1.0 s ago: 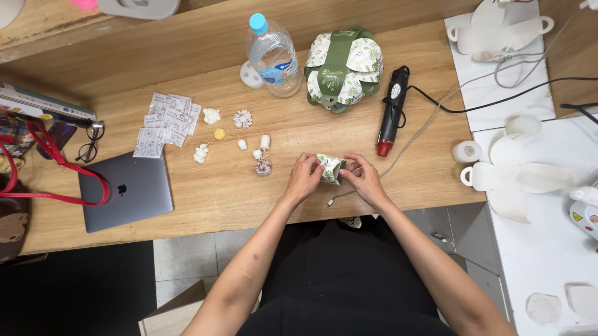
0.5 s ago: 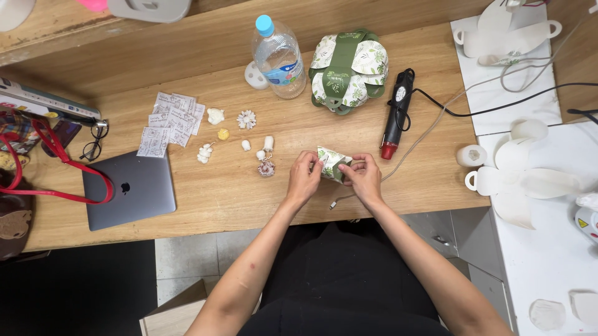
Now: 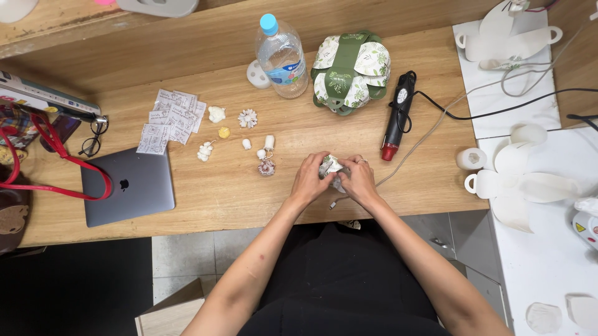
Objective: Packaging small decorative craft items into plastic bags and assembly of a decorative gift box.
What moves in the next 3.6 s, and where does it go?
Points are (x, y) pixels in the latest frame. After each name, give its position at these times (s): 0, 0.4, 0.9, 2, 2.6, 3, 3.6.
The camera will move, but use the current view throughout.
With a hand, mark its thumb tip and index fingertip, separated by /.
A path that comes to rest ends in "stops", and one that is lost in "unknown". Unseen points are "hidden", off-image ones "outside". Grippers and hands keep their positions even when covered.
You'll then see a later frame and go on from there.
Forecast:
small green and white leaf-print paper gift box: (333, 172) (335, 180) (329, 181) (341, 174) (341, 171) (344, 167) (338, 172)
left hand: (332, 171)/(327, 157) (332, 163)/(331, 159) (333, 165)/(327, 162) (317, 183)/(328, 153) (334, 170)/(341, 152) (337, 166)/(338, 162) (333, 172)/(331, 170)
right hand: (341, 173)/(340, 160) (336, 178)/(338, 166) (334, 177)/(336, 167) (372, 169)/(373, 157) (349, 174)/(349, 165) (346, 168)/(359, 163) (349, 162)/(353, 164)

